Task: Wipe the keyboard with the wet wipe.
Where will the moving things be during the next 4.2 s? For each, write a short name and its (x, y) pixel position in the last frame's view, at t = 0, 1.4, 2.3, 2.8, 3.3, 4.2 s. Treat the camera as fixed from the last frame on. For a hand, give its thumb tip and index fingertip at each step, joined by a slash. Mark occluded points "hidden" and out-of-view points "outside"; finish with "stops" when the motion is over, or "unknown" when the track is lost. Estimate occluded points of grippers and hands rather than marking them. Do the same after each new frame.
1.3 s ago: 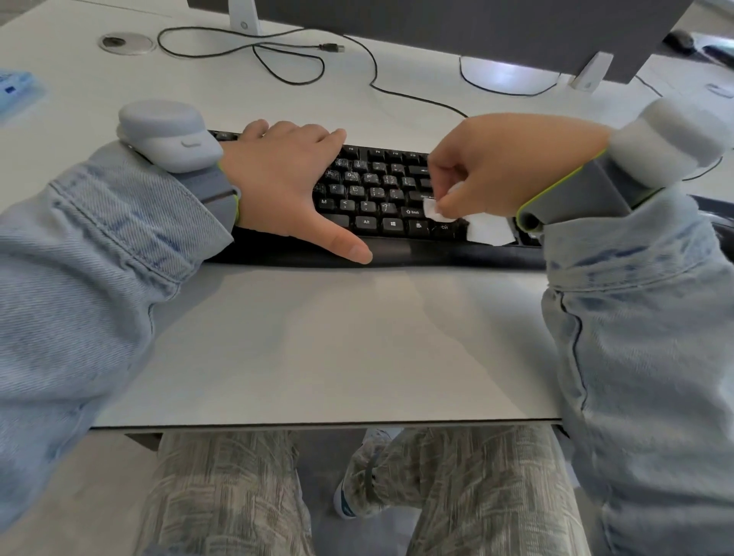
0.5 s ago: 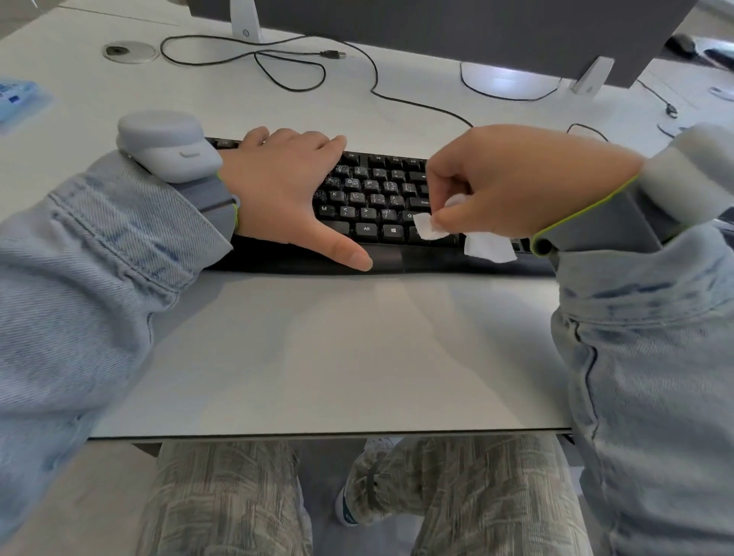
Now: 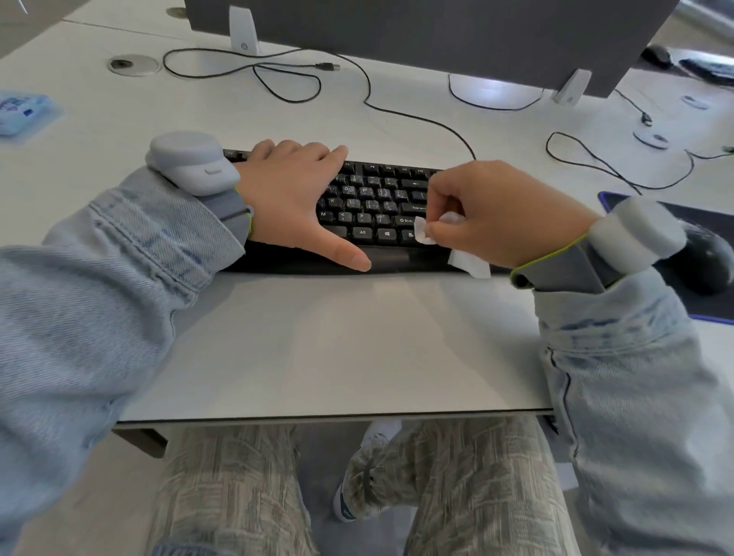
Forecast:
white wet wipe: (447, 243) (376, 228) (358, 169) (398, 178) (409, 181) (427, 186)
black keyboard: (388, 216) (347, 210) (358, 213) (359, 211) (363, 212) (370, 211)
left hand: (367, 265)/(344, 152) (366, 263)/(342, 150) (348, 258)/(321, 151) (339, 274)/(331, 145) (342, 275)/(334, 146) (348, 275)/(337, 148)
right hand: (442, 218)/(441, 225) (387, 220)/(384, 225) (357, 157)/(355, 161) (388, 164)/(389, 165) (401, 164)/(396, 169) (410, 171)/(412, 169)

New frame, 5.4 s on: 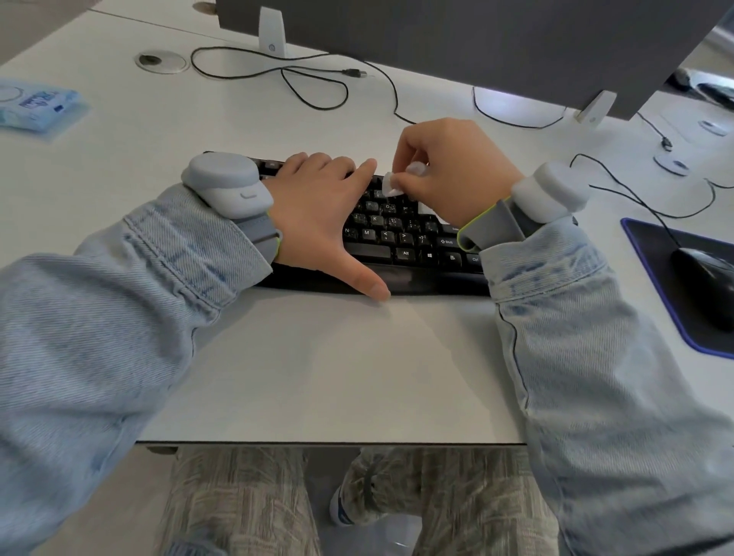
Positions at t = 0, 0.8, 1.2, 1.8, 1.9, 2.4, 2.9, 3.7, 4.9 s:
white wet wipe: (398, 183) (400, 172) (393, 176) (327, 179) (332, 181) (384, 173) (431, 195) (393, 195) (376, 183)
left hand: (386, 296)/(372, 162) (354, 283)/(335, 159) (327, 283)/(317, 152) (330, 284)/(312, 156) (330, 285)/(313, 153) (330, 286)/(317, 154) (329, 284)/(316, 155) (334, 285)/(324, 155) (347, 282)/(335, 166)
right hand: (396, 171)/(400, 171) (401, 158)/(401, 162) (392, 160)/(395, 165) (319, 167)/(324, 171) (328, 172)/(329, 173) (369, 156)/(374, 159) (414, 177)/(419, 176) (391, 186)/(395, 186) (383, 170)/(381, 173)

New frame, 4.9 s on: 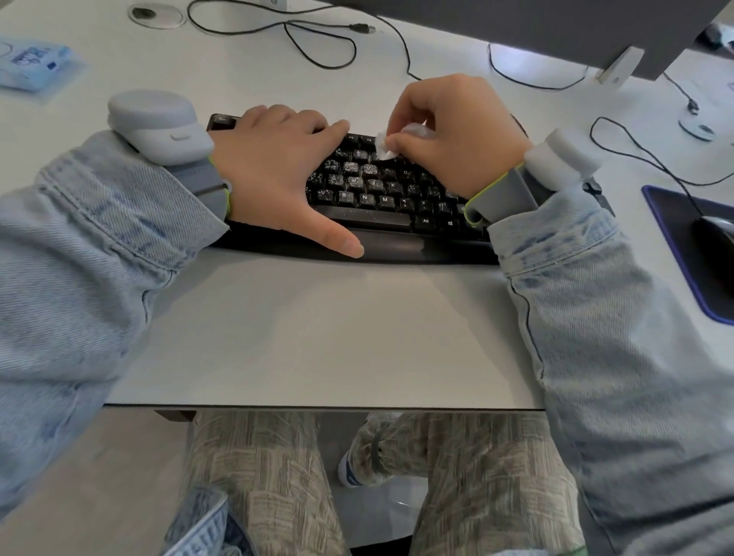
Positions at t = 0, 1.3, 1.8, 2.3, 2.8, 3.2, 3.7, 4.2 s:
white wet wipe: (389, 146) (386, 148) (380, 155) (369, 157) (417, 158) (470, 171) (466, 167) (471, 170)
black keyboard: (401, 195) (412, 197) (415, 200) (426, 202) (463, 207) (515, 222) (506, 218) (510, 218)
left hand: (362, 249)/(345, 128) (362, 252)/(346, 130) (362, 253)/(343, 132) (376, 258)/(355, 137) (420, 266)/(379, 157) (486, 277)/(438, 154) (458, 286)/(435, 143) (473, 276)/(434, 141)
right hand: (396, 132)/(394, 135) (393, 133)/(392, 139) (391, 138)/(388, 144) (376, 139)/(375, 140) (424, 141)/(422, 147) (479, 159)/(477, 164) (472, 156)/(473, 162) (479, 159)/(477, 163)

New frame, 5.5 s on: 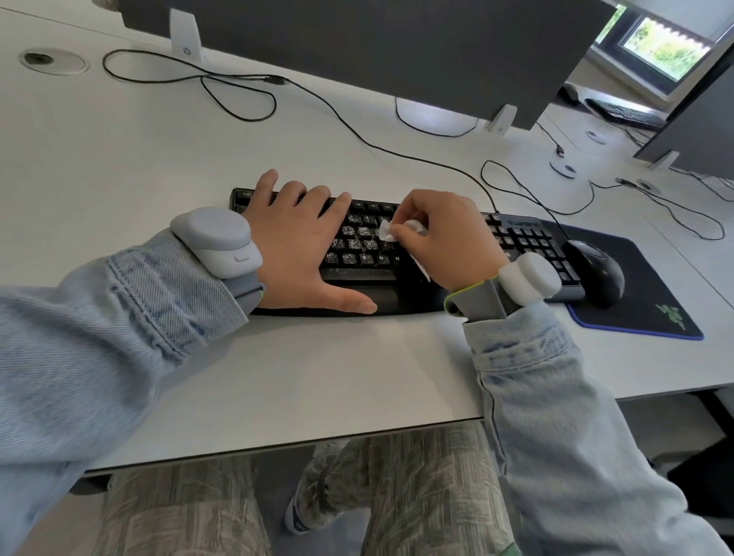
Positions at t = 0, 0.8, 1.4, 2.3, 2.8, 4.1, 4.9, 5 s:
white wet wipe: (389, 230) (378, 230) (386, 224) (394, 241) (380, 242) (399, 250) (379, 240) (369, 247)
right hand: (393, 223)/(396, 227) (378, 223)/(380, 225) (390, 217)/(386, 217) (397, 233)/(398, 236) (383, 235)/(386, 237) (400, 239)/(398, 238) (383, 231)/(383, 226) (370, 237)/(369, 235)

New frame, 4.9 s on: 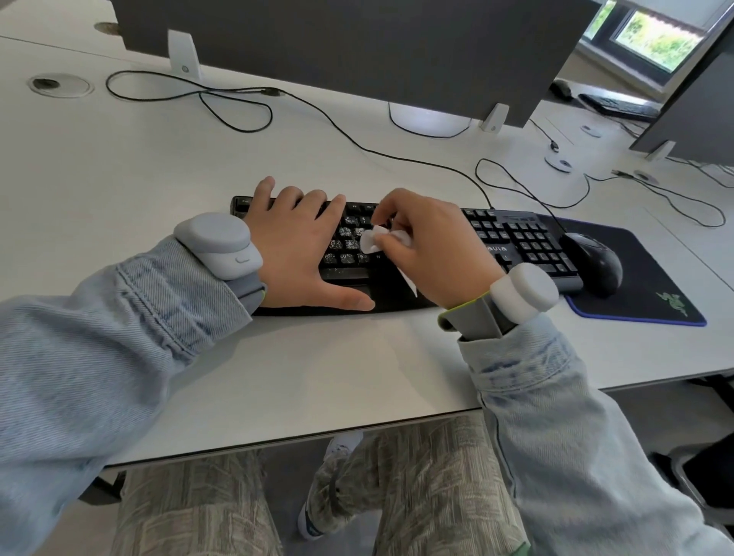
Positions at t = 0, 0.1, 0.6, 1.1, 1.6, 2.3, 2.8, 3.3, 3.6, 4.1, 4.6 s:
white wet wipe: (375, 240) (366, 247) (363, 245) (370, 254) (368, 235) (374, 244) (365, 241) (366, 221) (368, 225) (364, 230) (368, 218)
right hand: (378, 230)/(379, 225) (366, 237)/(366, 235) (369, 241)/(370, 240) (369, 248)/(369, 249) (375, 226)/(376, 231) (383, 234)/(366, 237) (374, 229)/(368, 235) (375, 210)/(375, 216) (385, 208)/(369, 218) (369, 219)/(368, 221) (372, 207)/(374, 202)

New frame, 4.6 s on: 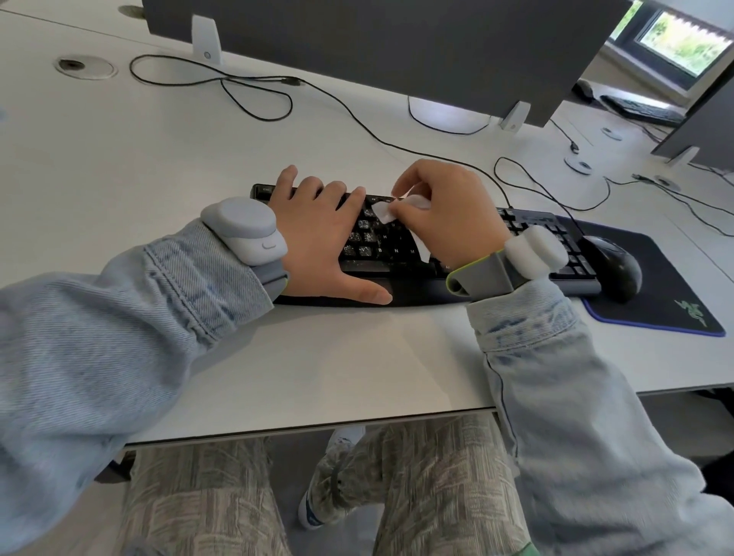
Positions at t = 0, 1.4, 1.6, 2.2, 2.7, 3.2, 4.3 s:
white wet wipe: (388, 211) (365, 209) (380, 189) (387, 217) (375, 208) (375, 210) (379, 213)
right hand: (392, 200)/(394, 196) (379, 203)/(370, 208) (403, 181)/(389, 188) (406, 207)/(395, 216) (382, 206)/(388, 208) (377, 204)/(388, 205) (390, 210)/(385, 216)

